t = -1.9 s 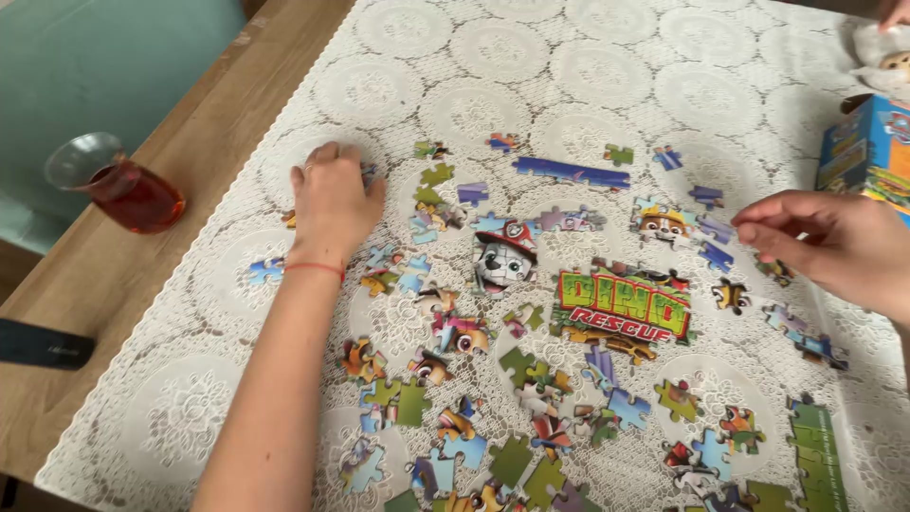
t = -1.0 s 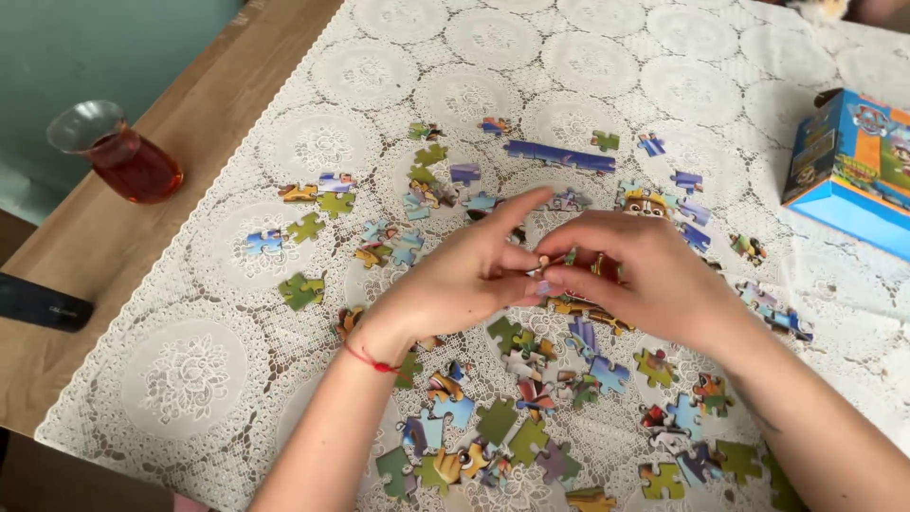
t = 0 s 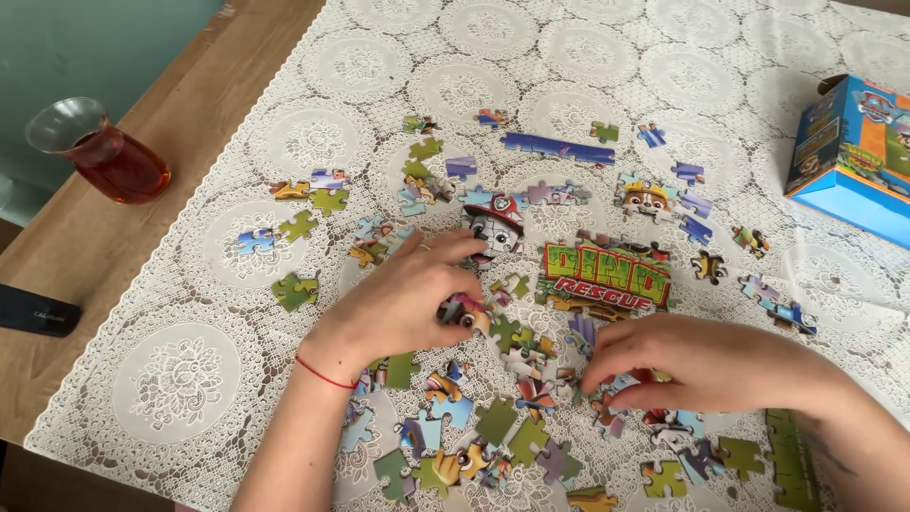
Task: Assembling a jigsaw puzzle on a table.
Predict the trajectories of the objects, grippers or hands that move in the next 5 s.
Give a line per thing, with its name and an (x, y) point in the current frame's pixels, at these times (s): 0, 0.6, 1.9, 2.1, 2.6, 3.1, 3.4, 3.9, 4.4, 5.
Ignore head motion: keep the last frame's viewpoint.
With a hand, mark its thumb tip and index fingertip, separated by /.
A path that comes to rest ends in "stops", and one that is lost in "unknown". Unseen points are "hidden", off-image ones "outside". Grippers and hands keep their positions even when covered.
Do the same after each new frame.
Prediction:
puzzle piece with puppy eye and pink ear: (466, 313) (476, 329) (466, 328) (462, 324) (475, 319) stops
left hand: (466, 338)/(473, 312) (435, 327)/(472, 276) (468, 358)/(463, 280) (465, 354)/(461, 292) (473, 352)/(478, 294) (389, 274)/(379, 207) (367, 268)/(357, 213) (367, 266)/(358, 249) (375, 271)/(383, 239) (363, 342)/(336, 314)
right hand: (613, 414)/(582, 396) (592, 404)/(551, 356) (521, 382)/(502, 322) (539, 404)/(523, 351) (577, 430)/(539, 378) (655, 416)/(637, 395) (664, 392)/(648, 376) (622, 432)/(613, 391) (535, 467)/(498, 406) (482, 381)/(474, 354)

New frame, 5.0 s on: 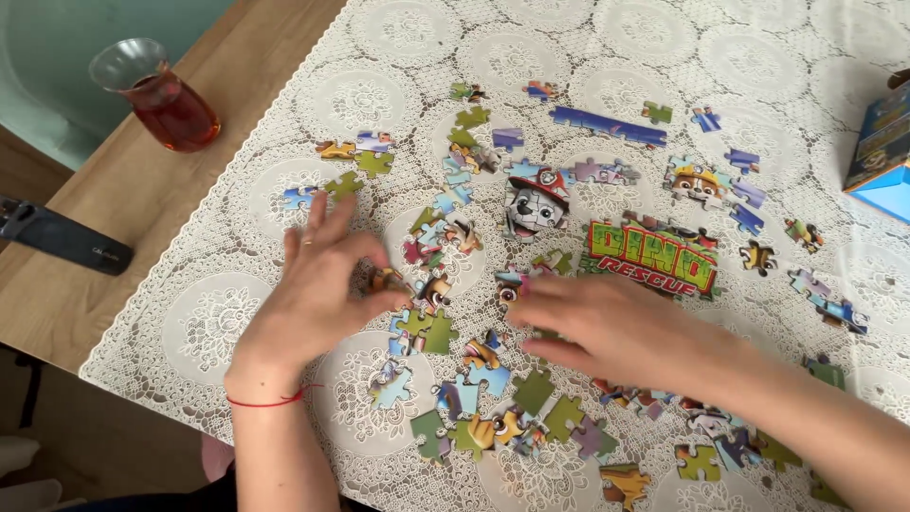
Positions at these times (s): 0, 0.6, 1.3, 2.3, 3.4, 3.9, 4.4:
puzzle piece with puppy eye and dark cap brim: (434, 294) (437, 298) (566, 282) (431, 260) (488, 295) stops
orange and brown puzzle piece: (384, 282) (352, 242) hidden (426, 308) stops
left hand: (405, 304)/(381, 275) (366, 245)/(361, 231) (481, 281)/(506, 254) (420, 270)/(430, 259) (456, 301)/(470, 282) (459, 302)/(455, 280) (479, 308)/(490, 285)
right hand: (524, 352)/(517, 324) (443, 309)/(447, 278) (591, 280)/(580, 282) (555, 282)/(544, 275) (546, 316)/(506, 290) (538, 327)/(515, 286) (548, 308)/(518, 278)

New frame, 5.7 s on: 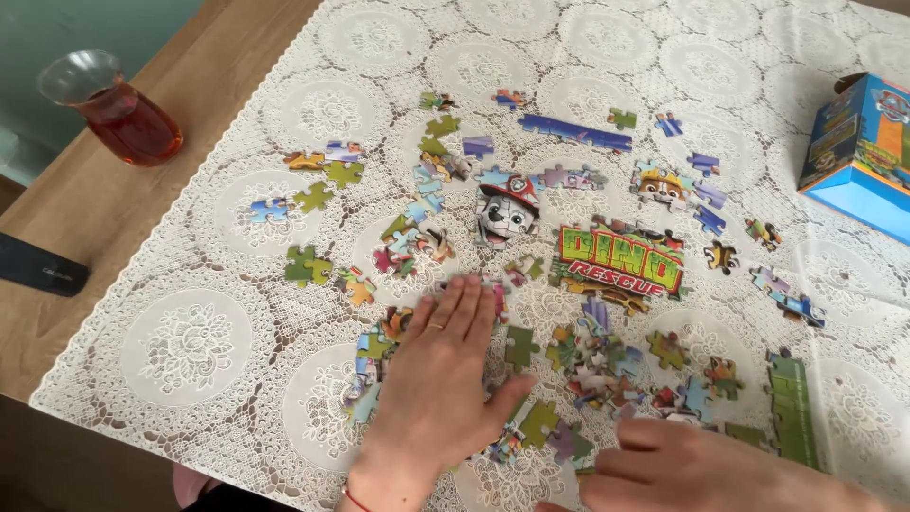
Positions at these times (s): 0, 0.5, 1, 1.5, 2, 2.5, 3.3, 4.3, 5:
puzzle piece with puppy eye and pink ear: (496, 297) (499, 300) (503, 297) (503, 299) (489, 302) (489, 302) (527, 280) (598, 194) (597, 199)
puzzle piece with puppy eye and dark cap brim: hidden hidden (466, 285) (466, 293) (460, 296) (457, 298) (496, 272) (577, 188) (583, 193)
left hand: (525, 377)/(480, 291) (527, 386)/(485, 292) (528, 353)/(496, 299) (538, 373)/(496, 310) (404, 318)/(392, 283) (444, 318)/(445, 280) (474, 273)/(480, 256) (559, 186)/(564, 187) (589, 205)/(567, 181)
right hand: outside/(601, 497) (657, 489)/(594, 437) (661, 488)/(632, 449) (659, 483)/(632, 446) (645, 445)/(618, 421) (516, 347)/(512, 275) (551, 306)/(544, 257) (616, 222)/(615, 184) (616, 213)/(604, 188)

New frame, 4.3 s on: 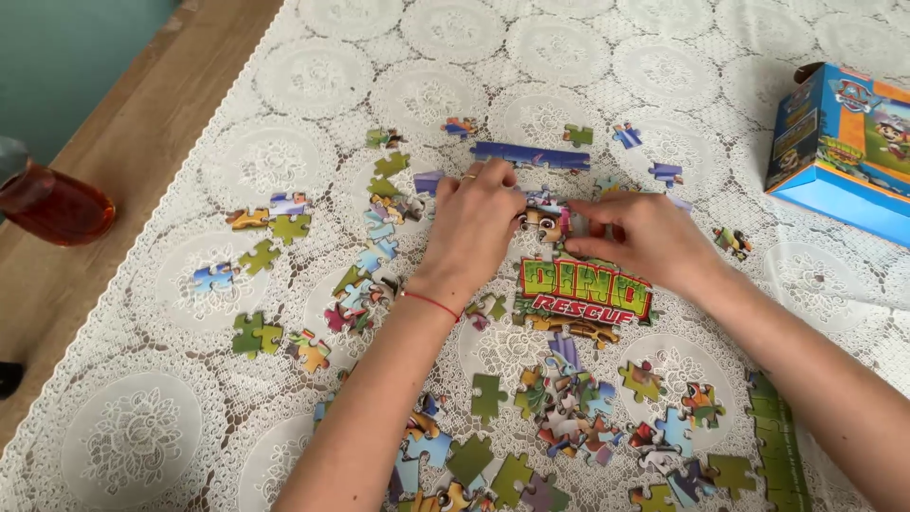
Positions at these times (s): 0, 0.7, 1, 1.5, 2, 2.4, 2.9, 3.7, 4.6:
lilac puzzle section with puppy cap: (540, 201) (540, 201) (540, 201) (543, 197) (543, 185) (553, 186) (550, 184) (541, 191) (535, 187)
left hand: (510, 217)/(515, 217) (541, 235)/(518, 209) (560, 252)/(522, 199) (547, 260)/(547, 207) (566, 245)/(554, 196) (553, 244)/(554, 201) (557, 241)/(554, 201) (513, 218)/(506, 193) (497, 217)/(493, 166)
right hand: (572, 249)/(569, 208) (571, 241)/(557, 215) (574, 240)/(556, 216) (618, 227)/(605, 205) (622, 244)/(608, 210) (582, 259)/(564, 213) (580, 268)/(561, 219) (579, 230)/(574, 189) (613, 221)/(608, 184)

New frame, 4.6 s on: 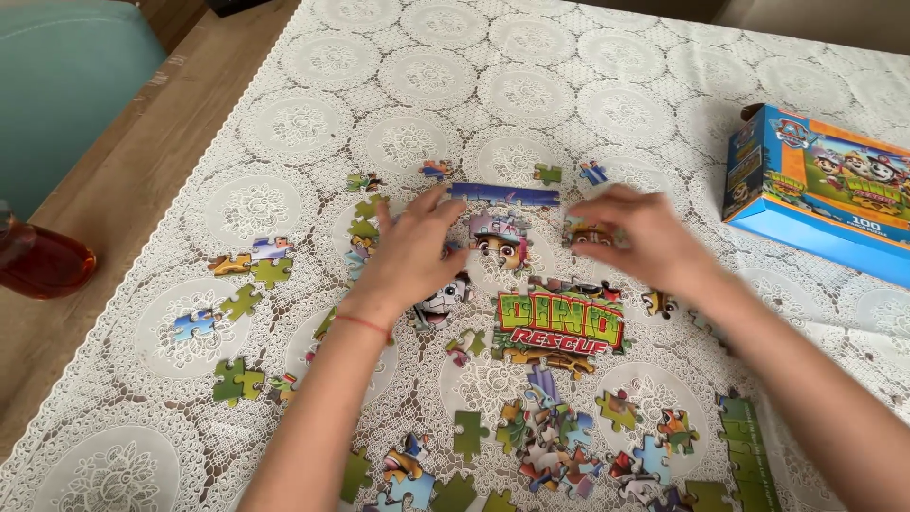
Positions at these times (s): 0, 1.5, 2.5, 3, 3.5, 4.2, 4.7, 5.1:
light blue multicoloured puzzle piece: hidden hidden (339, 327) (339, 327) (333, 317) (283, 300) hidden hidden
puzzle section with dalmatian face in red helmet: (445, 296) (462, 276) (415, 298) stops
left hand: (464, 252)/(459, 205) (489, 293)/(461, 237) (298, 276)/(303, 253) (273, 281)/(286, 248) (346, 339)/(320, 317) (286, 323)/(281, 296) (324, 377)/(317, 346) (323, 374)/(307, 349)
right hand: (573, 252)/(566, 218) (762, 221)/(750, 193) (712, 234)/(696, 210) (691, 242)/(680, 218) (686, 252)/(671, 227) (685, 249)/(667, 225) (678, 257)/(661, 231) (670, 264)/(655, 236)

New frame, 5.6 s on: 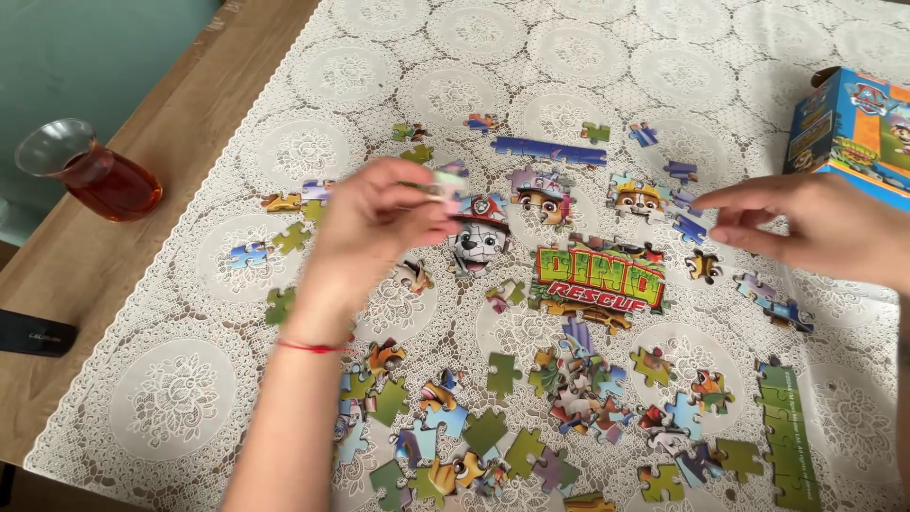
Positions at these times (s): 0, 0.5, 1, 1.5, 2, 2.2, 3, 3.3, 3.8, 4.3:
magenta and green puzzle piece: (446, 192) (557, 251) (606, 297) (577, 202) (578, 202) (577, 201) (581, 215) (581, 216) stops
left hand: (441, 210)/(437, 184) (546, 267)/(545, 238) (588, 320)/(590, 312) (547, 237)/(550, 196) (559, 242)/(552, 196) (552, 242)/(553, 195) (546, 249)/(554, 195) stops
right hand: (709, 240)/(690, 204) (617, 268)/(597, 244) (624, 298)/(611, 297) (580, 195)/(570, 183) (580, 196)/(580, 188) (583, 194)/(581, 185) (597, 217)/(585, 195) (600, 212)/(598, 207) (591, 215)/(598, 212) (588, 216)/(596, 214)

